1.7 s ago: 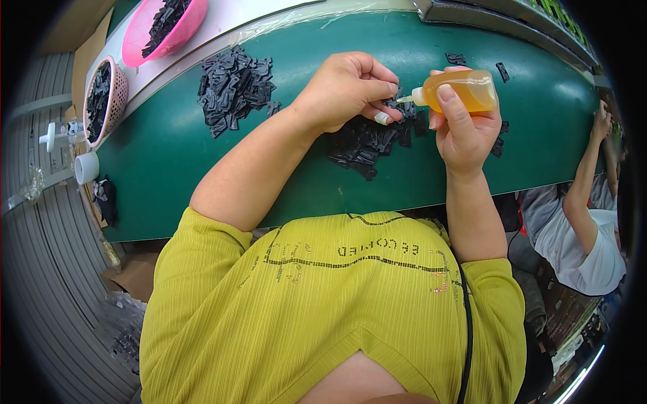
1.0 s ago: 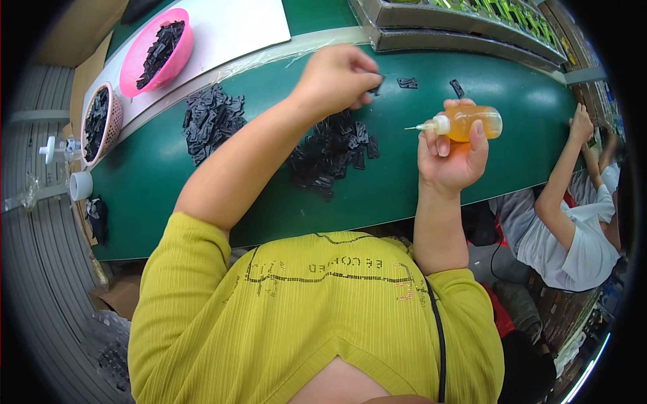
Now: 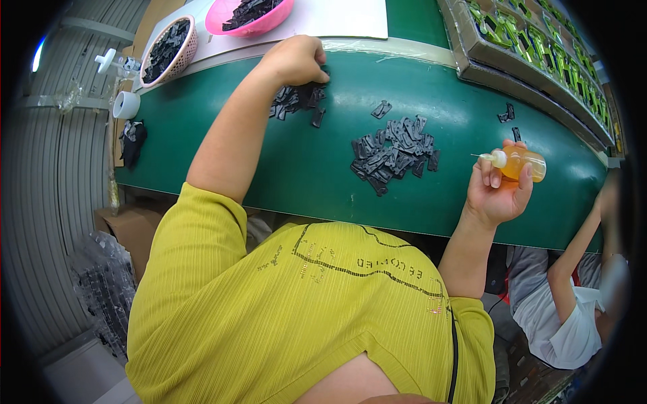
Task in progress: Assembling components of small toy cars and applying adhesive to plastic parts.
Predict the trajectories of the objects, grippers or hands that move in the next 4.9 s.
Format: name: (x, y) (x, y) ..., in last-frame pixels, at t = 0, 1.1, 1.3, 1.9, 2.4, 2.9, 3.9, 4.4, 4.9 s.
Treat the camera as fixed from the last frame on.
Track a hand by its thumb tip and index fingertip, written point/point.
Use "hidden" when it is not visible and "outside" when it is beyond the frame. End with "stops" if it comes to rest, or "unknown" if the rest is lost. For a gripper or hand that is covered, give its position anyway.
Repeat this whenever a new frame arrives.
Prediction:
squeeze bottle of amber glue: (520, 165) (499, 146) (489, 143) (482, 144) (483, 146) (470, 145) (547, 204) (532, 185) (521, 177)
small black plastic part: hidden (418, 127) (418, 131) (417, 135) (417, 134) (415, 137) (472, 126) (507, 129) (507, 129)
left hand: (326, 77)/(321, 60) (419, 127)/(421, 121) (419, 131)/(422, 127) (420, 136)/(422, 130) (420, 132)/(422, 129) (420, 133)/(422, 130) (484, 113)/(481, 106) (320, 85)/(315, 72) (331, 64)/(323, 62)
right hand: (530, 169)/(520, 141) (501, 144)/(502, 128) (482, 138)/(490, 126) (472, 135)/(482, 127) (478, 141)/(484, 126) (458, 142)/(468, 129) (556, 213)/(553, 183) (541, 191)/(534, 163) (530, 183)/(520, 154)

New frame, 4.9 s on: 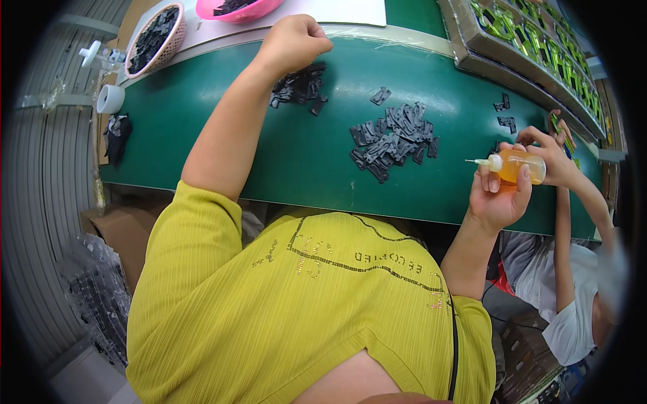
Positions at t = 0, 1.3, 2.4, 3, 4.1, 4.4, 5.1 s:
squeeze bottle of amber glue: (519, 167) (485, 137) (476, 138) (509, 149) (519, 170) (519, 167) (480, 133)
small black plastic part: hidden (422, 125) (420, 129) (424, 121) (494, 109) stops
left hand: (327, 51)/(319, 49) (421, 127)/(423, 120) (422, 125)/(421, 120) (422, 120)/(423, 115) (318, 70)/(309, 58) (311, 48)/(310, 44) (408, 124)/(411, 119)
right hand: (528, 173)/(518, 144) (478, 129)/(486, 121) (467, 134)/(474, 122) (507, 145)/(507, 130) (526, 177)/(518, 147) (526, 174)/(519, 145) (474, 127)/(480, 114)

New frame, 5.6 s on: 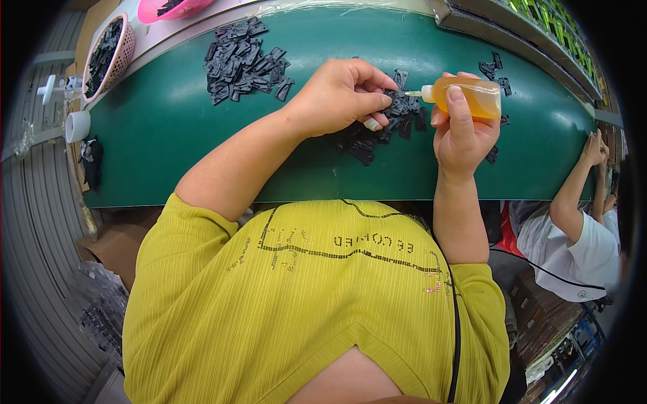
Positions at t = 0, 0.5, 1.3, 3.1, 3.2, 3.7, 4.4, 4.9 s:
squeeze bottle of amber glue: (465, 97) (464, 97) (454, 105) (515, 143) (498, 135) (509, 127) (477, 83) (466, 82)
small black plastic part: hidden hidden hidden hidden hidden (291, 76) (377, 85) (381, 89)
right hand: (453, 91)/(461, 77) (451, 90)/(461, 78) (440, 100)/(450, 84) (521, 147)/(521, 127) (494, 130)/(501, 118) (505, 122)/(507, 110) (471, 77)/(475, 65) unknown

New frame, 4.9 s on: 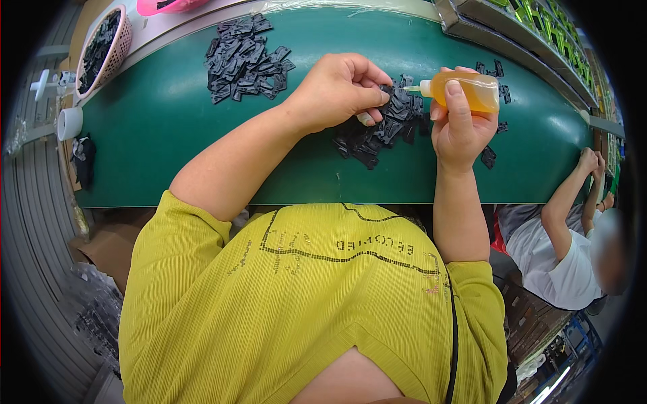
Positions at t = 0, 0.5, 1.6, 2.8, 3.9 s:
squeeze bottle of amber glue: (472, 92) (461, 90) (446, 94) (534, 159) (512, 117)

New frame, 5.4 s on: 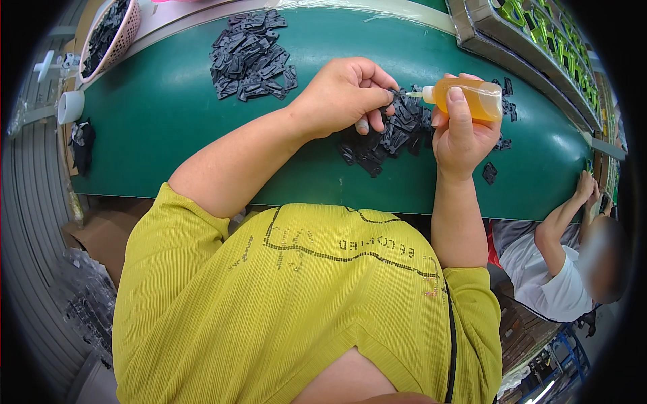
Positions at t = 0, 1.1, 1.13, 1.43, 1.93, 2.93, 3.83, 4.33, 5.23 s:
squeeze bottle of amber glue: (466, 99) (453, 103) (453, 103) (457, 102) (554, 191) (531, 170) (467, 113) (464, 111) (453, 118)
small black plastic part: (393, 98) (388, 102) (388, 102) (389, 101) (454, 90) hidden hidden hidden hidden
small black plastic part: hidden hidden hidden hidden hidden (299, 66) (391, 107) stops
left hand: (392, 96)/(394, 90) (391, 94)/(391, 89) (391, 95)/(391, 89) (393, 93)/(392, 88) (464, 86)/(458, 77) (296, 73)/(277, 73) (391, 106)/(392, 98) stops
right hand: (456, 91)/(463, 77) (438, 99)/(449, 83) (437, 98)/(448, 83) (444, 95)/(452, 81) (562, 199)/(561, 177) (541, 174)/(533, 147) (457, 104)/(465, 93) (454, 104)/(463, 93) (442, 113)/(450, 99)

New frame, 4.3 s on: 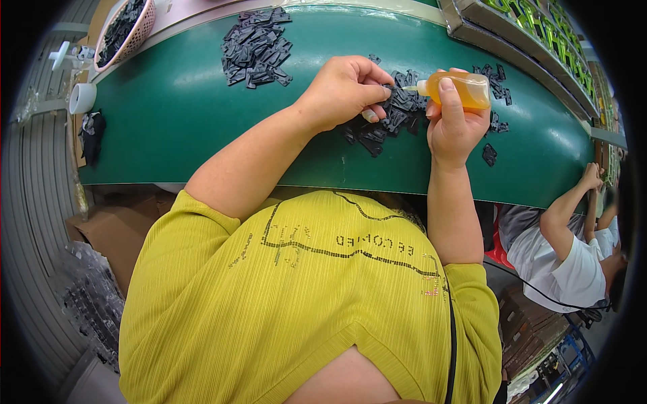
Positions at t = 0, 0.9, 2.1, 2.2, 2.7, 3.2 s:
squeeze bottle of amber glue: (456, 90) (446, 95) (483, 157) (485, 158) (481, 154) (496, 154)
small black plastic part: (389, 93) (386, 96) (438, 68) (453, 67) hidden hidden
left hand: (390, 91)/(391, 85) (389, 89)/(391, 84) (442, 55)/(442, 50) (454, 57)/(455, 51) (393, 45)/(392, 30) (268, 49)/(251, 23)
right hand: (446, 83)/(454, 74) (435, 90)/(442, 79) (478, 153)/(482, 143) (481, 155)/(485, 145) (476, 150)/(483, 141) (498, 155)/(496, 136)

